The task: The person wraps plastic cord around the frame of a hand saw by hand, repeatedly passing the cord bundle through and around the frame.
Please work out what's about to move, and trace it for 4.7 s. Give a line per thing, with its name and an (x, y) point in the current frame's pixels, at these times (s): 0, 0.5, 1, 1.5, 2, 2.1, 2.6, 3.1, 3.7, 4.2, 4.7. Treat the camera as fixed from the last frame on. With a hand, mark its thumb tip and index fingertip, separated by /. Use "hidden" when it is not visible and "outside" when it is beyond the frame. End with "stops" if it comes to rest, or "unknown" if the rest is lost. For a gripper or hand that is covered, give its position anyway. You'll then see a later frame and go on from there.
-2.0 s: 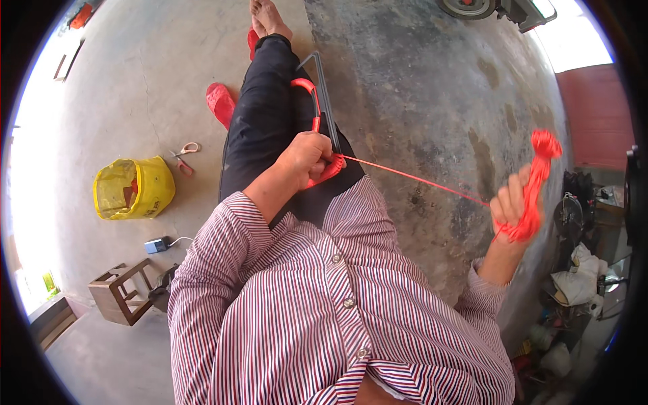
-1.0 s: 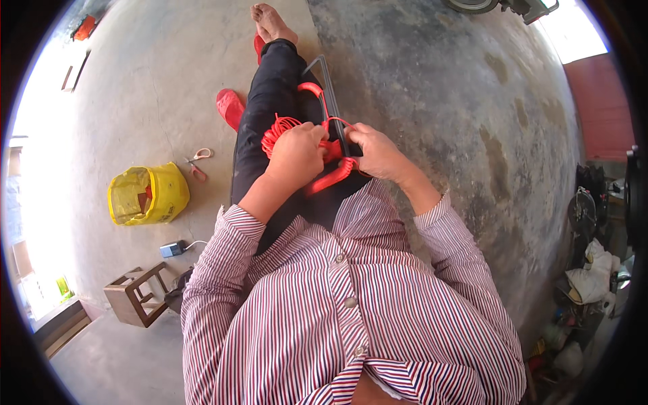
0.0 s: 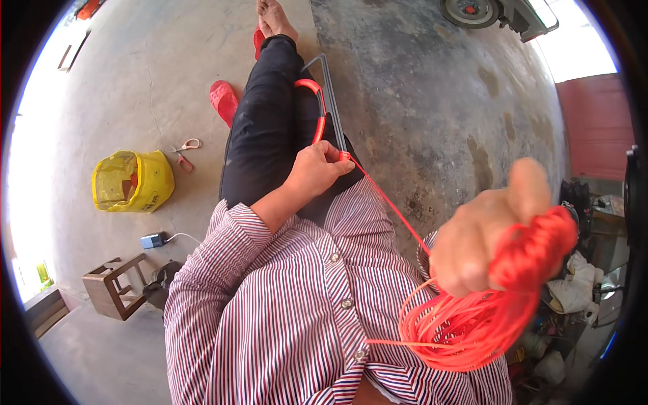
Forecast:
bundle of red plastic cord: (486, 304) (372, 152) (325, 149) (328, 149) (327, 147) (332, 146) (327, 146) (324, 142) (362, 132) (467, 140) (479, 192)
left hand: (346, 166)/(336, 162) (317, 126)/(323, 137) (301, 134)/(305, 141) (304, 136)/(311, 146) (304, 138)/(309, 147) (305, 139)/(310, 149) (304, 135)/(310, 145) (302, 128)/(307, 137) (330, 121)/(324, 133) (337, 138)/(340, 144) (332, 155)/(329, 148)
right hand: (559, 237)/(534, 218) (381, 155)/(375, 146) (484, 193)/(473, 167) unknown

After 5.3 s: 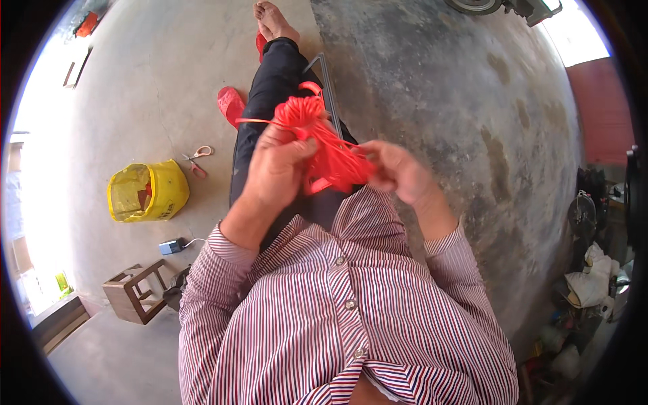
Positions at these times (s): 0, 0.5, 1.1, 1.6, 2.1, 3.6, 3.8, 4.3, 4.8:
metal saw frame with red wrapped handle: (326, 93) (326, 118) (346, 108) (346, 108) (346, 108) (328, 124) (329, 124) (329, 120) (328, 125)
bundle of red plastic cord: (322, 142) (343, 141) (448, 178) (445, 176) (378, 155) (374, 160) (347, 162) (407, 118) (577, 219)
left hand: (318, 142)/(324, 113) (319, 145)/(317, 130) (251, 21)/(246, 20) (265, 24)/(266, 20) (189, 147)/(206, 128) (327, 142)/(324, 149) (331, 149)/(327, 150) (324, 134)/(328, 143) (338, 151)/(343, 153)
right hand: (382, 147)/(357, 156) (366, 142)/(365, 127) (478, 159)/(462, 149) (461, 153)/(445, 152) (376, 144)/(372, 133) (382, 170)/(375, 154) (350, 165)/(344, 150) (423, 115)/(413, 94) (595, 197)/(585, 196)

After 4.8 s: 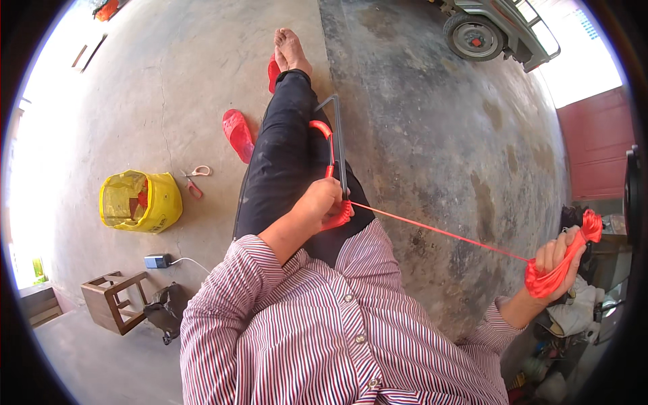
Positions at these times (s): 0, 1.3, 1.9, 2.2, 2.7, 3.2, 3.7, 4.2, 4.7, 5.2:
metal saw frame with red wrapped handle: (337, 165) (341, 163) (351, 174) (349, 172) (349, 172) (344, 170) (348, 169) (344, 169) (346, 170) (340, 168)
bundle of red plastic cord: (560, 258) (357, 184) (448, 221) (402, 228) (401, 261) (361, 216) (377, 206) (521, 258) (371, 232) (323, 202)
left hand: (343, 190)/(347, 193) (334, 187)/(330, 167) (352, 213)/(339, 176) (346, 209)/(338, 177) (346, 213)/(341, 174) (335, 193)/(335, 204) (349, 188)/(352, 203) (343, 205)/(343, 207) (369, 225)/(375, 212) (329, 207)/(331, 194)
right hand: (577, 238)/(568, 238) (380, 191)/(376, 178) (459, 197)/(456, 192) (389, 216)/(391, 211) (399, 254)/(403, 245) (372, 217)/(366, 205) (378, 220)/(381, 191) (540, 240)/(526, 234) (386, 222)/(354, 227) (351, 215)/(351, 197)

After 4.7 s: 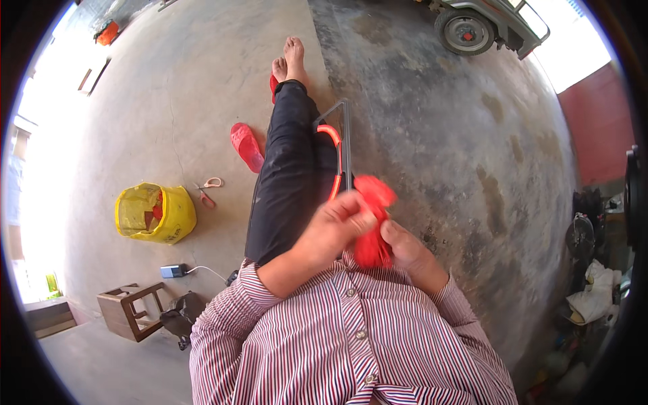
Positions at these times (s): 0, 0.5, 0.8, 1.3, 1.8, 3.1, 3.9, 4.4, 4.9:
bundle of red plastic cord: (373, 223) (328, 201) (393, 188) (446, 324) (386, 216) (346, 210) (474, 219) (367, 214) (391, 222)
left hand: (369, 215)/(375, 203) (335, 206)/(335, 194) (344, 197)/(336, 178) (349, 203)/(344, 181) (333, 185)/(333, 192) (344, 188)/(341, 201) (347, 210)/(348, 209) (350, 242)/(344, 230) (349, 238)/(344, 229)
right hand: (387, 213)/(358, 221) (356, 212)/(355, 195) (407, 188)/(400, 174) (506, 268)/(476, 254) (401, 225)/(402, 209) (353, 207)/(353, 187) (482, 194)/(472, 199) (348, 206)/(349, 209) (384, 211)/(375, 204)

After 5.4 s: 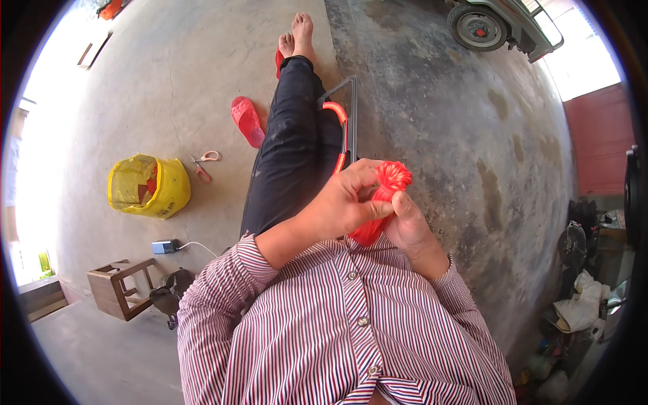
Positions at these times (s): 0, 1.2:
bundle of red plastic cord: (382, 200) (395, 160)
left hand: (387, 196)/(390, 173) (346, 188)/(339, 165)
right hand: (400, 181)/(365, 186) (409, 165)/(400, 146)

